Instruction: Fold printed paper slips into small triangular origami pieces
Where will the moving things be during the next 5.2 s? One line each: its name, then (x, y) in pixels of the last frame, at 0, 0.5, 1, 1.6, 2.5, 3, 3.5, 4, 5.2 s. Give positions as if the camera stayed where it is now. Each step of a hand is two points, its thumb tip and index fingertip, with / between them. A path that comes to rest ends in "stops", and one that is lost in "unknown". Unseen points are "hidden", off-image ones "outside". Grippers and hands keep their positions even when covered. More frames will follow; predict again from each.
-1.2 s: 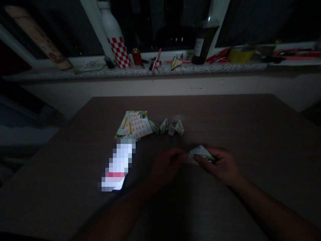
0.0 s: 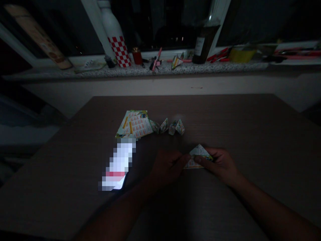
folded printed paper triangle: (198, 157) (197, 158) (198, 157) (196, 159) (197, 171) (196, 171) (197, 166) (196, 168) (197, 165)
left hand: (189, 156)/(183, 170) (187, 155)/(178, 168) (181, 150)/(180, 162) (187, 163)/(186, 163) (195, 172)/(192, 173) (189, 169)/(188, 171) (192, 170)/(191, 169) (192, 169)/(192, 168) (189, 169)/(188, 169)
right hand: (195, 158)/(193, 160) (195, 160)/(191, 160) (195, 158)/(191, 158) (197, 163)/(195, 158) (197, 172)/(199, 175) (199, 171)/(201, 174) (201, 168)/(201, 171) (200, 169)/(202, 172) (207, 165)/(207, 170)

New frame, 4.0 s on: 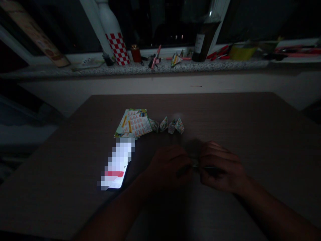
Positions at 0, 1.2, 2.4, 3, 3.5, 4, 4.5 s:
folded printed paper triangle: (196, 167) (196, 164) (194, 157) (197, 162) (196, 163) (197, 168) (197, 169)
left hand: (191, 168)/(192, 167) (188, 168)/(188, 168) (186, 160)/(187, 157) (193, 165)/(195, 164) (192, 165)/(192, 166) (195, 167)/(193, 168) (190, 166)/(189, 167)
right hand: (200, 168)/(201, 170) (206, 164)/(206, 168) (204, 160)/(203, 155) (200, 165)/(199, 165) (201, 166)/(200, 167) (198, 169)/(199, 173) (200, 168)/(202, 175)

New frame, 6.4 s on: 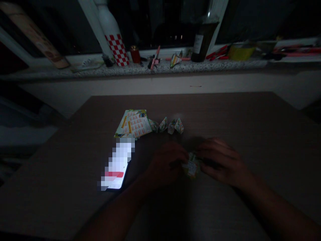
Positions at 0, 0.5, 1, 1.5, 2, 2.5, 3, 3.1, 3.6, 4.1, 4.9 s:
folded printed paper triangle: (192, 165) (186, 159) (186, 158) (186, 157) (185, 156) (186, 156) (186, 155) (186, 155) (185, 153) stops
left hand: (181, 163)/(187, 165) (178, 169)/(180, 156) (175, 165)/(180, 162) (178, 163)/(177, 162) (178, 164)/(179, 160) (179, 163)/(180, 160) (179, 161)/(178, 163) (179, 161)/(178, 162) (179, 154)/(178, 155) stops
right hand: (200, 164)/(197, 157) (197, 161)/(196, 161) (197, 165)/(190, 162) (196, 165)/(188, 159) (195, 166)/(185, 158) (194, 166)/(185, 157) (195, 165)/(189, 161) (195, 164)/(190, 161) (192, 157)/(186, 156) (191, 155)/(186, 155) (189, 157)/(185, 159)

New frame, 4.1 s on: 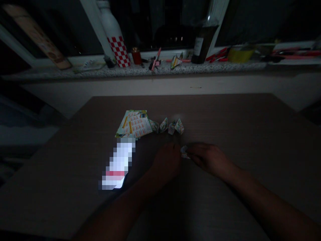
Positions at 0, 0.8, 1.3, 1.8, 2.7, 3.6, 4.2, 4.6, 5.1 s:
folded printed paper triangle: (185, 153) (184, 152) (184, 152) (186, 153) (185, 153) (185, 152) (192, 150) (191, 152) (193, 155)
left hand: (179, 154)/(178, 154) (178, 154)/(178, 153) (179, 155)/(178, 153) (180, 153)/(178, 153) (176, 155)/(173, 150) (174, 155)/(176, 152) (190, 155)/(186, 155) (190, 153)/(185, 160) (188, 151)/(187, 159)
right hand: (191, 155)/(186, 155) (190, 157)/(186, 159) (187, 157)/(184, 157) (198, 159)/(186, 156) (199, 159)/(187, 155) (188, 158)/(184, 146) (192, 153)/(194, 145) (191, 154)/(195, 145) (190, 157)/(193, 146)

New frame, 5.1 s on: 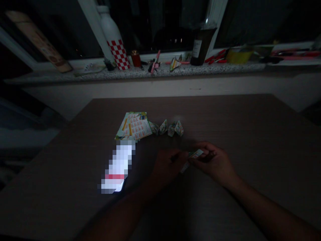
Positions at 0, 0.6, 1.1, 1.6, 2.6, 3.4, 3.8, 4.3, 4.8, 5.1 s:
folded printed paper triangle: (193, 157) (192, 156) (191, 156) (191, 154) (177, 150) (178, 151) (180, 151) (180, 152) stops
left hand: (187, 154)/(186, 161) (187, 156)/(187, 158) (188, 157)/(187, 159) (187, 160)/(187, 155) (188, 155)/(184, 166) (188, 156)/(184, 167) (189, 159)/(185, 165) (184, 150)/(182, 155) (184, 150)/(182, 157) (183, 151)/(181, 158)
right hand: (189, 160)/(192, 149) (189, 161)/(190, 149) (190, 160)/(191, 151) (197, 158)/(196, 157) (193, 159)/(193, 156) (193, 155)/(193, 152) (191, 162)/(190, 153) (191, 161)/(190, 155) (191, 159)/(196, 171) (190, 162)/(196, 175)

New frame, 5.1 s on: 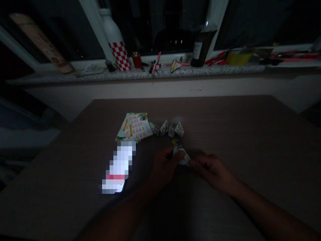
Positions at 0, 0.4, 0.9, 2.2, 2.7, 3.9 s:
folded printed paper triangle: (181, 154) (188, 177) (181, 172) (180, 174) (182, 166) (184, 172)
left hand: (184, 152)/(181, 159) (194, 176)/(188, 181) (191, 163)/(189, 170) (190, 164)/(188, 169) (191, 164)/(188, 171) (191, 164)/(190, 173)
right hand: (191, 163)/(197, 175) (194, 159)/(192, 159) (194, 163)/(191, 159) (194, 167)/(189, 166) (193, 165)/(191, 159) (193, 162)/(198, 175)

